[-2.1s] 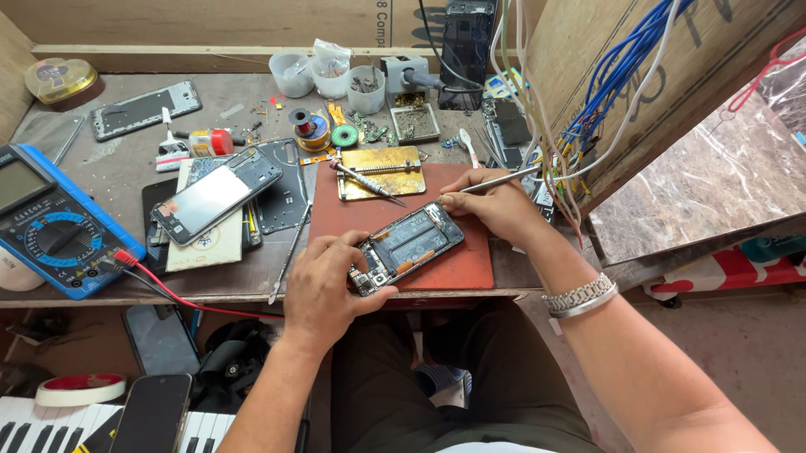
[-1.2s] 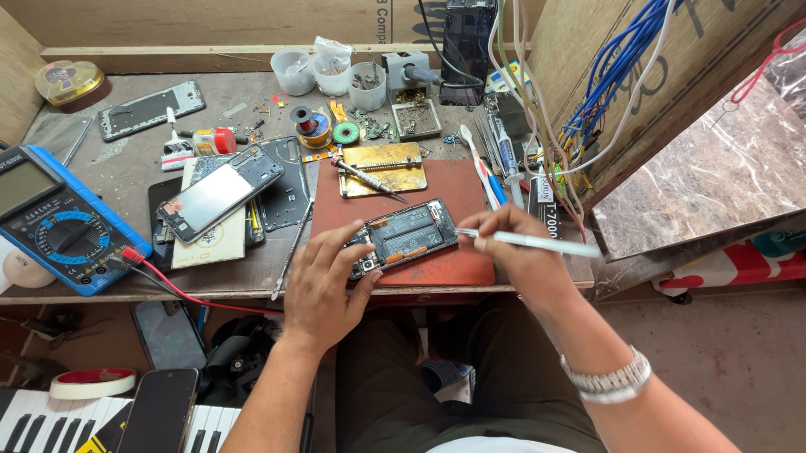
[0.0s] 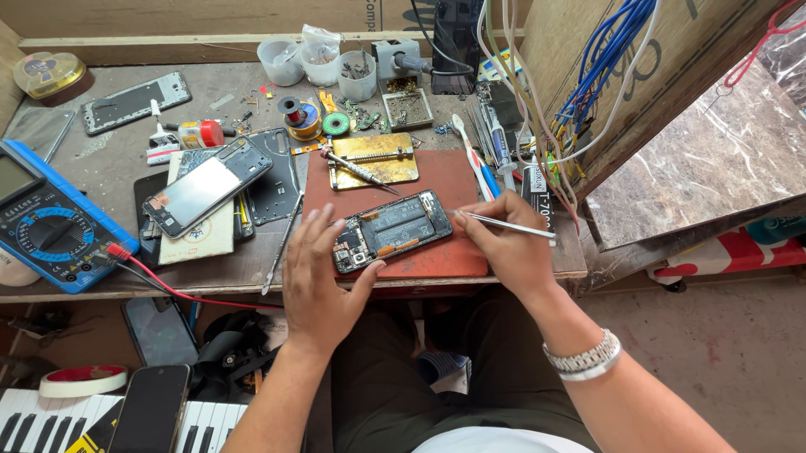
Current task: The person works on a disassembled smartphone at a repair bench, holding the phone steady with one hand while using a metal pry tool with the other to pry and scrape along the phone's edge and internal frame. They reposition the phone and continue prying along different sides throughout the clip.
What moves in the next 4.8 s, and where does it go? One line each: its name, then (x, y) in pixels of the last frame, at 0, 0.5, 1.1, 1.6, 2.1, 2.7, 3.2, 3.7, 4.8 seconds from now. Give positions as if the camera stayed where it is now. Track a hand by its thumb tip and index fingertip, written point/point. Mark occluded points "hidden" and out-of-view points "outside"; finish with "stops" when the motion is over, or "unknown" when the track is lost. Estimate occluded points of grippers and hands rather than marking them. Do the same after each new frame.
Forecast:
slim metal pry tool: (504, 224) (487, 208) (486, 189) (492, 192) (494, 219) (487, 182) (492, 197) (490, 215) (493, 199)
left hand: (381, 263)/(344, 223) (382, 263)/(342, 217) (382, 266)/(348, 223) (373, 269)/(349, 232) (380, 265)/(357, 212) (374, 261)/(357, 223) (374, 262)/(353, 222) (375, 262)/(355, 221) (374, 262)/(353, 241)
right hand: (463, 215)/(475, 215) (447, 195)/(455, 199) (448, 189)/(452, 190) (453, 197)/(458, 196) (450, 209)/(460, 211) (446, 194)/(454, 193) (453, 200)/(458, 196) (449, 208)/(458, 204) (451, 198)/(455, 199)

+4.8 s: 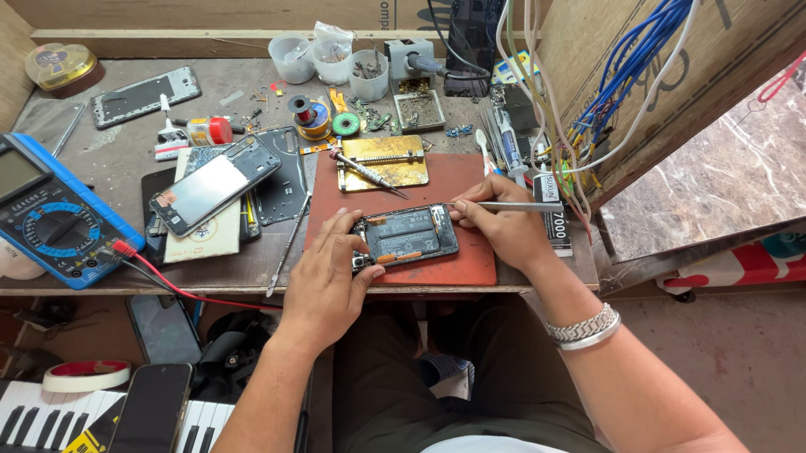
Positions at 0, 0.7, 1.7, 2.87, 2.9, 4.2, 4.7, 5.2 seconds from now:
slim metal pry tool: (504, 205) (501, 206) (500, 199) (501, 198) (502, 199) (496, 204) (501, 196) (523, 267)
right hand: (460, 203)/(464, 204) (457, 207)/(463, 205) (458, 204)/(460, 200) (452, 206)/(456, 203) (452, 206)/(457, 204) (446, 211)/(449, 210) (456, 203)/(459, 201) (470, 258)/(478, 252)

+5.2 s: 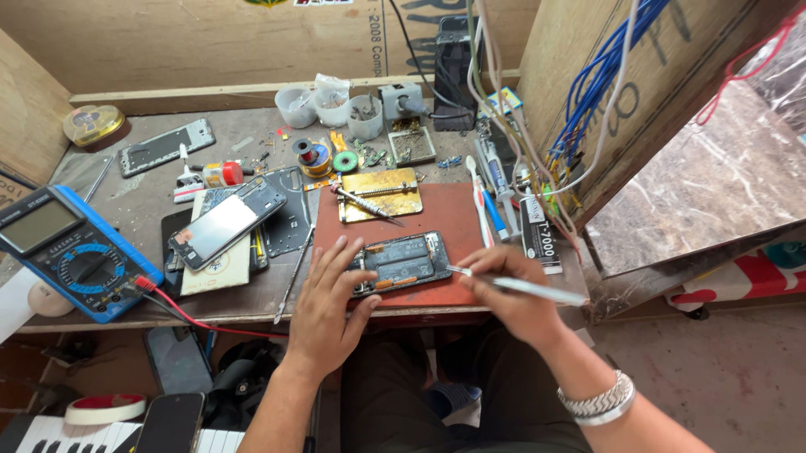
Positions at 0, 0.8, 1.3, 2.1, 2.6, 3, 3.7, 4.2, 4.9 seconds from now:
slim metal pry tool: (518, 286) (481, 306) (498, 272) (463, 261) (489, 274) (493, 283) (518, 289) (509, 292) (505, 285)
left hand: (377, 296)/(369, 274) (413, 312)/(407, 305) (413, 326)/(405, 320) (380, 290)/(374, 295) (380, 287)/(376, 285) (414, 309)/(389, 283) (430, 318)/(416, 283) stops
right hand: (467, 280)/(474, 274) (441, 322)/(450, 311) (456, 279)/(465, 263) (430, 248)/(431, 236) (443, 258)/(451, 252) (439, 271)/(445, 264) (471, 275)/(473, 274) (465, 274)/(475, 276) (461, 274)/(465, 277)

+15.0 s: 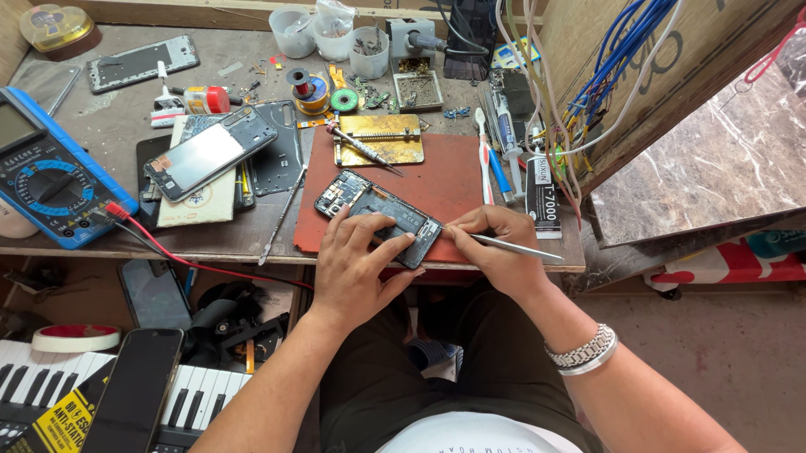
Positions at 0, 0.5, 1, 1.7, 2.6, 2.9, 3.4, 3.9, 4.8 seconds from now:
slim metal pry tool: (504, 244) (500, 243) (503, 238) (498, 230) (509, 230) (507, 234) (500, 234) (499, 232) (491, 225)
right hand: (454, 229)/(456, 232) (452, 228)/(458, 231) (453, 227)/(459, 231) (448, 223)/(450, 225) (452, 229)/(456, 223) (457, 235)/(456, 221) (451, 232)/(446, 219) stops

